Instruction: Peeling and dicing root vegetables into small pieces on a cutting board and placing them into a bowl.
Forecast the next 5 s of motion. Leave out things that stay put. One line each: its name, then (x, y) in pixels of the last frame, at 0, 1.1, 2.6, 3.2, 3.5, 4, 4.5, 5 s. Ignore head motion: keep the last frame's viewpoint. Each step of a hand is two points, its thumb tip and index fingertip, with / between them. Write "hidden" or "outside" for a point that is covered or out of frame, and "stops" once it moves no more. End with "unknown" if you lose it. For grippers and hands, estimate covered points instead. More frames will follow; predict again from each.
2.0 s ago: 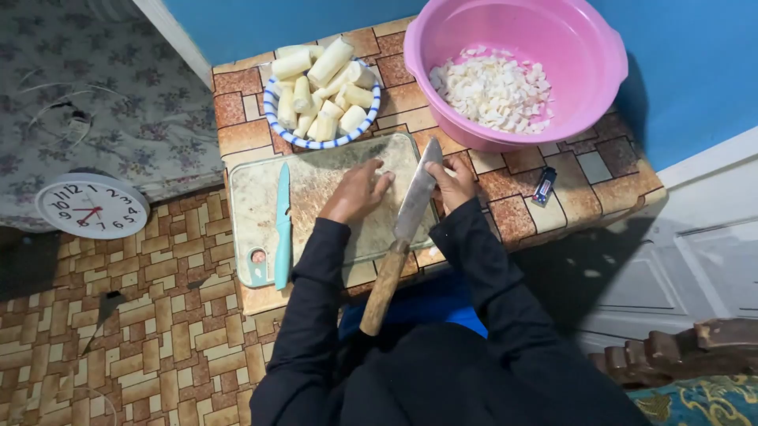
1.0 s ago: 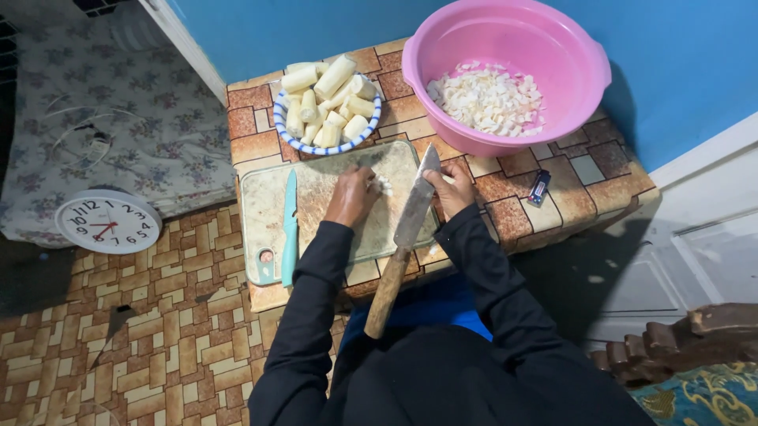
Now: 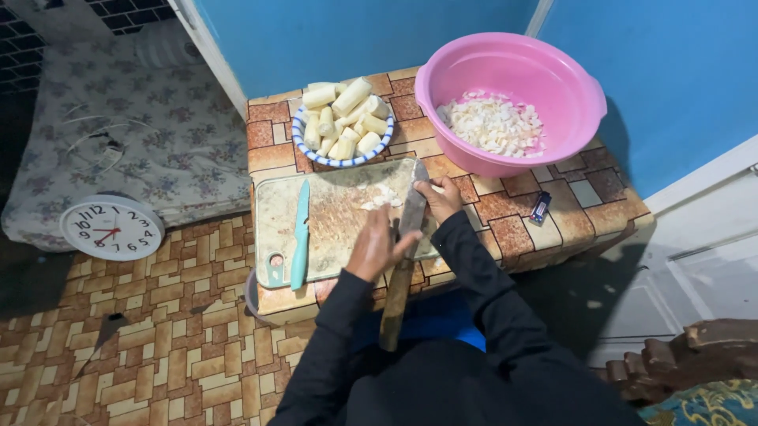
large knife with wooden handle: (405, 253) (373, 273) (388, 263) (387, 263) (386, 254) (382, 261) (384, 258) (382, 255)
peeled cassava piece: (436, 189) (411, 189) (407, 185) stops
left hand: (419, 235)/(390, 203) (381, 247)/(379, 244) (395, 242)/(391, 232) (395, 242)/(391, 233) (395, 233)/(389, 223) stops
right hand: (411, 182)/(423, 182) (407, 198)/(406, 180) (397, 188)/(407, 178) stops

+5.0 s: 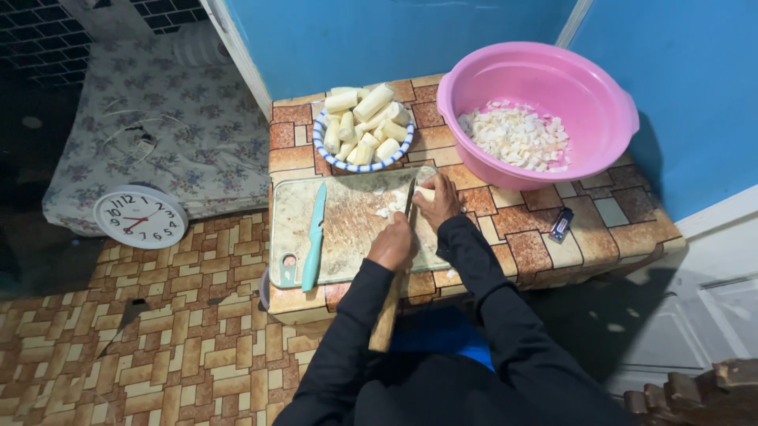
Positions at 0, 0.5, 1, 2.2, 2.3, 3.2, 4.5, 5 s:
left hand: (410, 244)/(404, 230) (410, 249)/(405, 235) (409, 242)/(403, 229) (412, 227)/(407, 221) (408, 234)/(405, 227) (410, 226)/(407, 221) (407, 245)/(403, 234) (411, 232)/(406, 225)

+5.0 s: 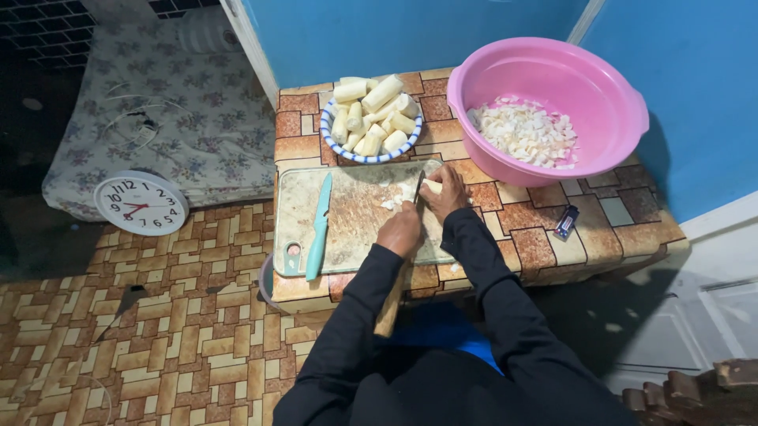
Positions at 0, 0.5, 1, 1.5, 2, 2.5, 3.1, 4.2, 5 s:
large knife with wooden handle: (404, 248) (399, 263) (399, 258) (392, 270) (390, 276) (384, 278) (394, 253) (403, 248) (401, 253)
left hand: (415, 225)/(411, 218) (413, 244)/(410, 233) (415, 239)/(409, 229) (405, 250)/(393, 222) (406, 266)/(394, 226) (397, 263)/(396, 227) (409, 224)/(404, 219) (417, 219)/(412, 214) (413, 226)/(410, 221)
right hand: (421, 188)/(433, 181) (423, 189)/(434, 182) (423, 189)/(436, 182) (430, 178)/(437, 182) (410, 196)/(434, 180) (408, 197)/(433, 179) (421, 191)/(432, 182) stops

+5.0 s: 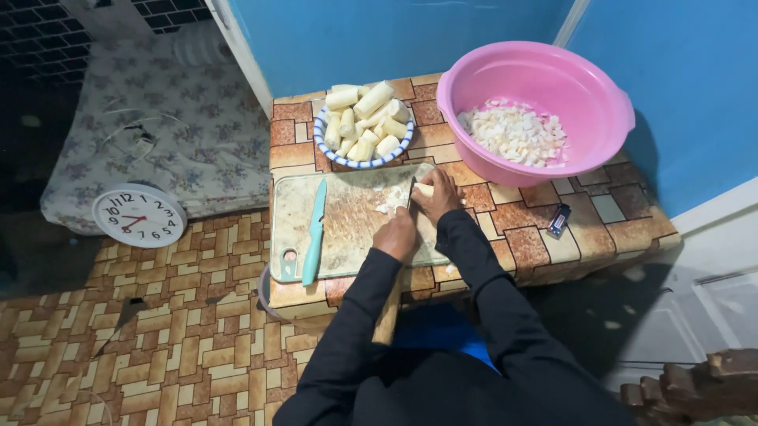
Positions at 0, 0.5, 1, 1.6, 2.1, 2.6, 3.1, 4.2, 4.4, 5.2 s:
large knife with wooden handle: (398, 256) (394, 269) (397, 259) (393, 277) (397, 264) (391, 281) (396, 265) (396, 267) (395, 264) (399, 249)
left hand: (409, 229)/(406, 224) (406, 249)/(401, 238) (410, 236)/(405, 227) (407, 255)/(403, 244) (406, 234)/(405, 231) (406, 263)/(398, 247) (408, 243)/(403, 232) (409, 247)/(404, 232) (407, 244)/(403, 229) (409, 219)/(406, 216)

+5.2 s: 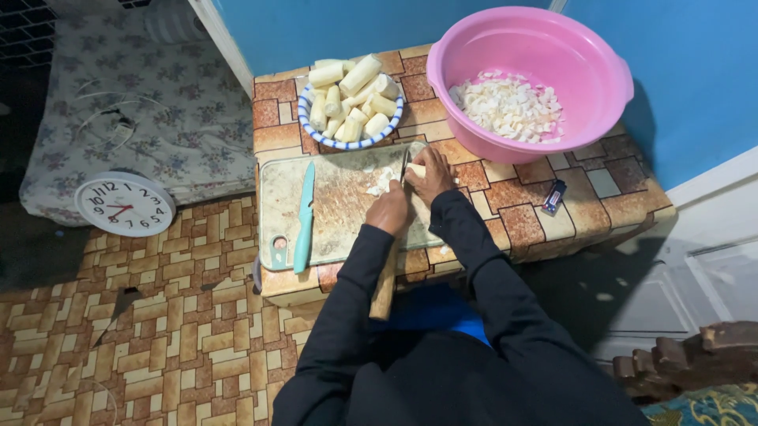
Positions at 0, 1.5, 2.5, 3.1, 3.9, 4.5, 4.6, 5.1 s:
large knife with wooden handle: (392, 231) (390, 239) (393, 243) (394, 230) (393, 255) (395, 244) (396, 238) (401, 232)
left hand: (401, 200)/(399, 197) (398, 210)/(397, 204) (403, 213)/(402, 207) (404, 200)/(401, 196) (402, 232)/(398, 221) (405, 215)/(403, 209) (405, 210)/(402, 205) (407, 200)/(405, 199)

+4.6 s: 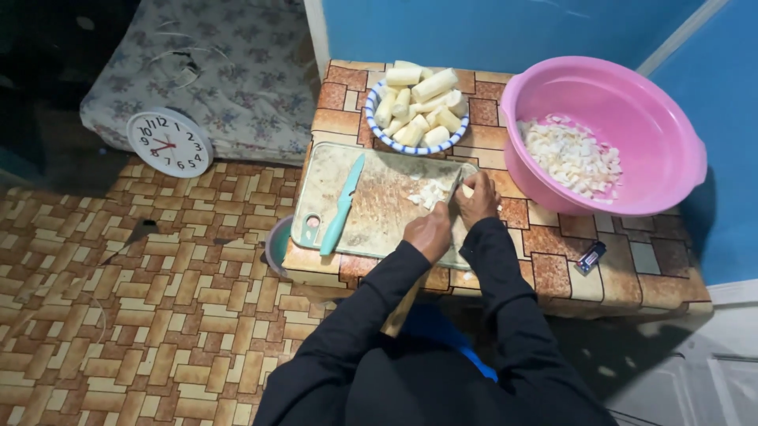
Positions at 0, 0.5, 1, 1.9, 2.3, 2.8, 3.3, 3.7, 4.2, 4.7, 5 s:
large knife with wooden handle: (425, 248) (431, 244) (430, 249) (413, 257) (419, 270) (421, 257) (414, 266) (418, 259) (424, 249) (418, 260) (418, 257)
left hand: (442, 224)/(440, 219) (447, 215)/(444, 214) (445, 218)/(442, 217) (426, 233)/(426, 220) (432, 250)/(434, 240) (438, 231)/(437, 224) (431, 245)/(432, 237) (434, 235)/(435, 228) (441, 222)/(438, 217) (434, 238)/(436, 232) (434, 233)/(436, 227)

